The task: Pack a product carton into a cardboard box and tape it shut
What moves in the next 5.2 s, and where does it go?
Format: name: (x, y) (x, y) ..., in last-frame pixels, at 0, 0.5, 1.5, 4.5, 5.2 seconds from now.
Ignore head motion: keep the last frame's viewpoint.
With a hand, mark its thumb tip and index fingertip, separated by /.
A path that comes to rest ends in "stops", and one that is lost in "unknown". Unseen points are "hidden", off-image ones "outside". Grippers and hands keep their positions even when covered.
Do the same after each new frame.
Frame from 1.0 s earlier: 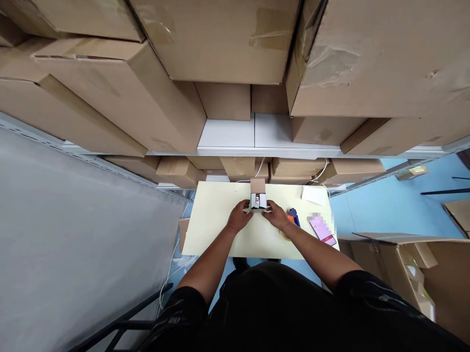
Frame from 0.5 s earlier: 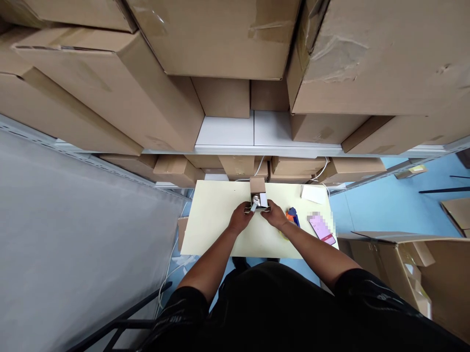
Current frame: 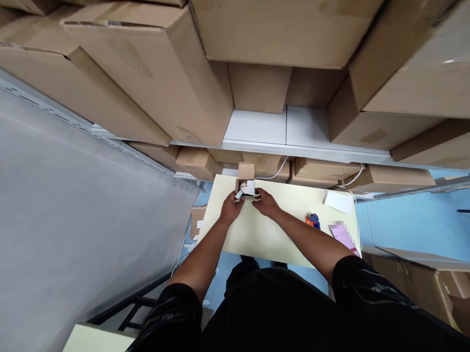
small green and white product carton: (247, 188) (229, 181) stops
left hand: (243, 198)/(242, 194) (225, 189)/(222, 180) (219, 257)/(218, 253) outside unknown
right hand: (254, 202)/(252, 191) (233, 193)/(234, 181) (246, 228)/(244, 222) outside outside

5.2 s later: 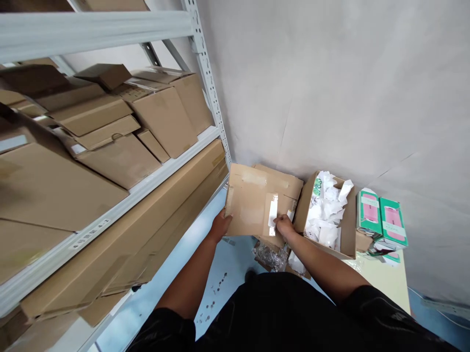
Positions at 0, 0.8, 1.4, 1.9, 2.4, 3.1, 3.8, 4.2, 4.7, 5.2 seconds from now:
brown cardboard box: (255, 201) (340, 163) outside outside outside hidden hidden hidden hidden hidden
left hand: (233, 215)/(234, 210) (288, 198)/(287, 183) outside unknown
right hand: (274, 220)/(276, 219) (375, 216)/(369, 217) outside outside outside unknown

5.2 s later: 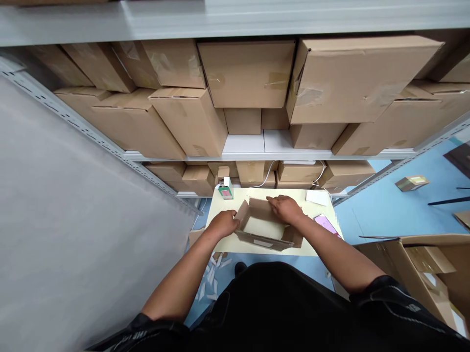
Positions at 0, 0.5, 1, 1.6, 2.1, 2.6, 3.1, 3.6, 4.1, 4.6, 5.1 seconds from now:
brown cardboard box: (266, 225) (265, 226) (268, 227) (268, 226) (267, 229) (262, 229) (264, 227) (264, 227) (262, 227) (258, 236) (257, 235)
blue and orange tape dispenser: (299, 219) (299, 219) (299, 219) (299, 219) (299, 219) (299, 219) (297, 221) (295, 219) (300, 211) (259, 219) (254, 222)
left hand: (235, 222)/(237, 220) (237, 232)/(237, 220) (241, 239)/(248, 230) (246, 230)/(241, 212) (247, 229)/(251, 218) (245, 227)/(246, 220) (245, 227)/(246, 219) (245, 227)/(247, 220) (245, 228)/(248, 223) (244, 224)/(247, 227) (236, 217)/(242, 224)
right hand: (273, 206)/(266, 198) (289, 225)/(290, 215) (300, 236)/(289, 229) (292, 230)/(292, 223) (289, 235)/(292, 220) (283, 233)/(279, 225) (299, 225)/(304, 222) (297, 225)/(300, 223) (300, 213)/(301, 206) (261, 225)/(259, 210) (258, 229)/(254, 214)

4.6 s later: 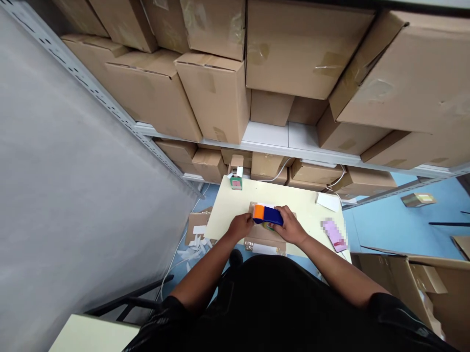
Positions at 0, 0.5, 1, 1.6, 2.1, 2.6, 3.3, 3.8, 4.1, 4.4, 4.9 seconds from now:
brown cardboard box: (267, 233) (268, 233) (268, 233) (268, 233) (269, 231) (272, 230) (279, 224) stops
blue and orange tape dispenser: (267, 215) (261, 217) (259, 218) (269, 222) (269, 222) (276, 222) (325, 225) (326, 227) (317, 226) (315, 225) (308, 232)
left hand: (254, 219)/(255, 221) (247, 211)/(252, 219) (248, 217)/(248, 220) (245, 220)/(246, 223) (253, 229)/(255, 207) (264, 235)/(263, 208) stops
right hand: (273, 223)/(272, 208) (269, 226)/(266, 211) (265, 228)/(265, 211) (273, 232)/(274, 214) (272, 230)/(273, 213) (277, 232)/(275, 214) (329, 234)/(322, 217) (329, 236)/(321, 220) (319, 234)/(312, 219) (315, 232)/(308, 218) (309, 240)/(308, 228)

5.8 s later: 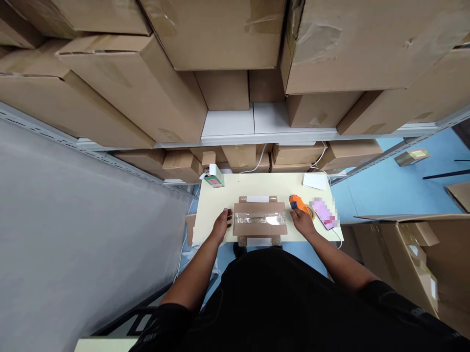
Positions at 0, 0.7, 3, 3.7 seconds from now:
brown cardboard box: (259, 220) (260, 216) (259, 209) (258, 209)

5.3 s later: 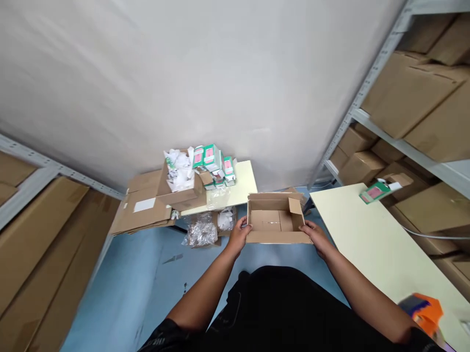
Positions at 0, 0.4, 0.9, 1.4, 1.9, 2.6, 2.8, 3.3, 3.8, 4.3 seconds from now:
brown cardboard box: (275, 218) (235, 215) (227, 197) (225, 196) (223, 195) (226, 192) (221, 188) (224, 186) (239, 186) (296, 192)
piece of crumpled white paper: hidden hidden hidden hidden (175, 178) (216, 198) (209, 193) (214, 191) (228, 192) (284, 193)
left hand: (252, 225)/(250, 217) (208, 221)/(210, 216) (181, 193)/(183, 192) (184, 189)/(185, 183) (174, 177)/(176, 177) (200, 180)/(206, 174) (193, 180)/(197, 176) (200, 189)/(208, 192) (215, 189)/(221, 193) (274, 187)/(274, 193)
right hand: (299, 226)/(297, 223) (256, 221)/(256, 218) (246, 200)/(246, 200) unknown

